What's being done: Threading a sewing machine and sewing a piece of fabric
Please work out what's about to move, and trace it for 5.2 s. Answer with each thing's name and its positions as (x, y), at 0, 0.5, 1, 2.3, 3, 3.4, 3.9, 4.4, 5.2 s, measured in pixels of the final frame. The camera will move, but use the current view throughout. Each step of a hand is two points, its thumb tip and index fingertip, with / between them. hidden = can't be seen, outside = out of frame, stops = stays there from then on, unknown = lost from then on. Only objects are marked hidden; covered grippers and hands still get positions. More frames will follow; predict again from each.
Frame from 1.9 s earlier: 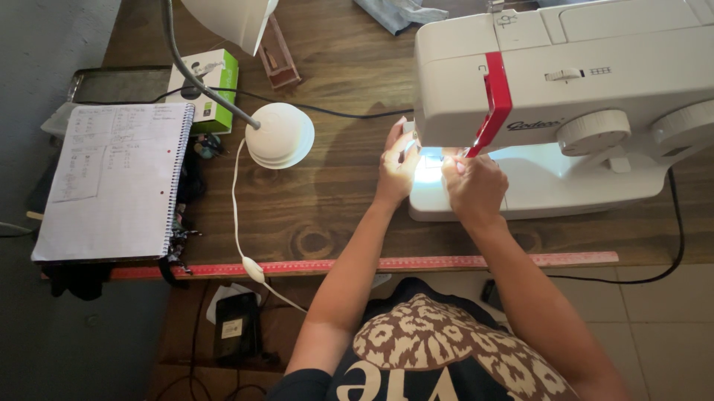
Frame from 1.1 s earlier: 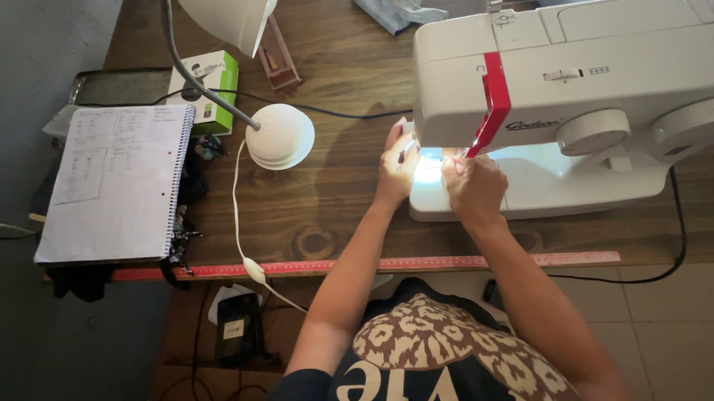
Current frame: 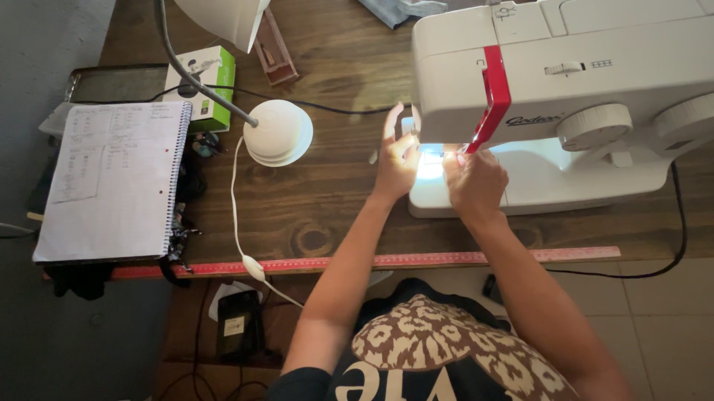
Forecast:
thin sewing thread: (460, 157) (460, 157) (460, 155) (477, 158) stops
left hand: (415, 143)/(422, 140) (421, 147)/(424, 144) (420, 147)/(417, 130) (444, 164)/(443, 148) (443, 151)/(435, 117) (442, 151)/(440, 127) (444, 151)/(441, 130) (446, 149)/(441, 128) (454, 152)/(452, 137)
right hand: (452, 156)/(461, 158) (453, 155)/(462, 160) (451, 156)/(460, 160) (470, 158)/(478, 161) stops

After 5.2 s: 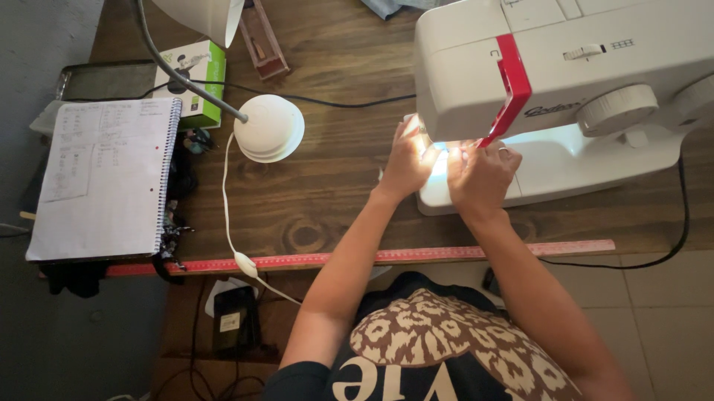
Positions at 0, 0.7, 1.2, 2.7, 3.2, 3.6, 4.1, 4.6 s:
left hand: (442, 145)/(441, 129) (438, 150)/(440, 123) (437, 148)/(429, 118) (434, 146)/(427, 135) (440, 147)/(426, 123) (423, 141)/(420, 126) (426, 143)/(424, 114) (433, 145)/(439, 130)

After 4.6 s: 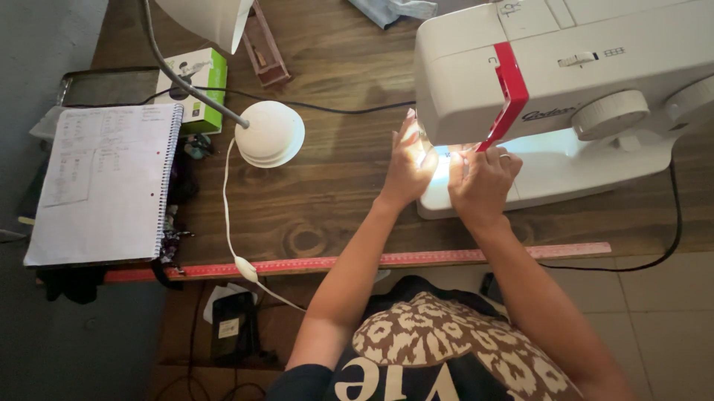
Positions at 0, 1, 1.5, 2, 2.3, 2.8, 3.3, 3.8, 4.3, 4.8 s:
left hand: (432, 151)/(438, 136) (434, 148)/(432, 125) (436, 148)/(435, 128) (436, 148)/(437, 133) (437, 148)/(437, 133) (437, 148)/(438, 135) (436, 150)/(441, 140) (440, 154)/(437, 143) (446, 156)/(442, 129) (475, 289)/(474, 277)

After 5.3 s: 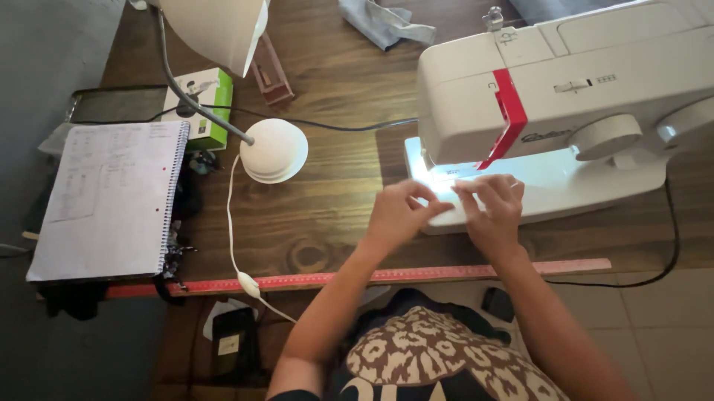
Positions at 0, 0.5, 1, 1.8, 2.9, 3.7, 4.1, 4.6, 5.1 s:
thin sewing thread: (455, 185) (450, 183) (453, 179) (450, 175) (464, 169) (467, 170) (456, 167) stops
left hand: (450, 213)/(440, 202) (456, 183)/(453, 189) (456, 180)/(449, 188) (437, 170)/(424, 178) (440, 170)/(425, 138) (440, 170)/(433, 151) (438, 170)/(431, 152) (443, 166)/(438, 154) (443, 167)/(438, 153)
right hand: (456, 184)/(456, 189) (458, 188)/(458, 189) (447, 204)/(458, 180) (457, 180)/(461, 181) (471, 174)/(474, 180) (469, 172)/(474, 171) (455, 170)/(463, 172) stops

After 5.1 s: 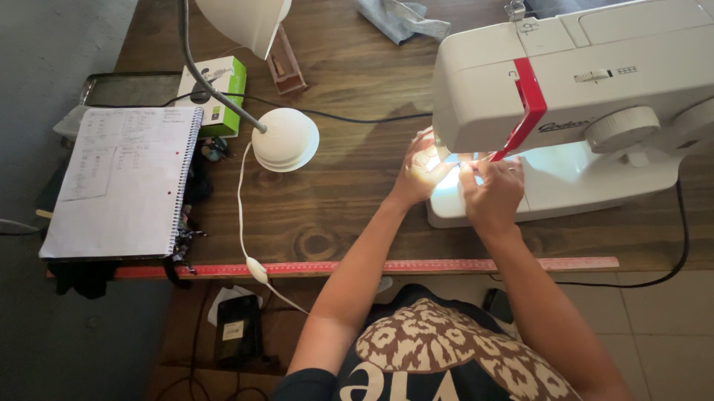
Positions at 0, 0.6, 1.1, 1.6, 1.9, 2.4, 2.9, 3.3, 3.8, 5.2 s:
left hand: (455, 161)/(450, 147) (454, 162)/(447, 148) (455, 162)/(449, 150) (456, 163)/(453, 150) (460, 162)/(458, 150) (457, 166)/(447, 146) (457, 164)/(448, 137) (468, 169)/(442, 137) (439, 158)/(437, 150) (451, 165)/(443, 137)

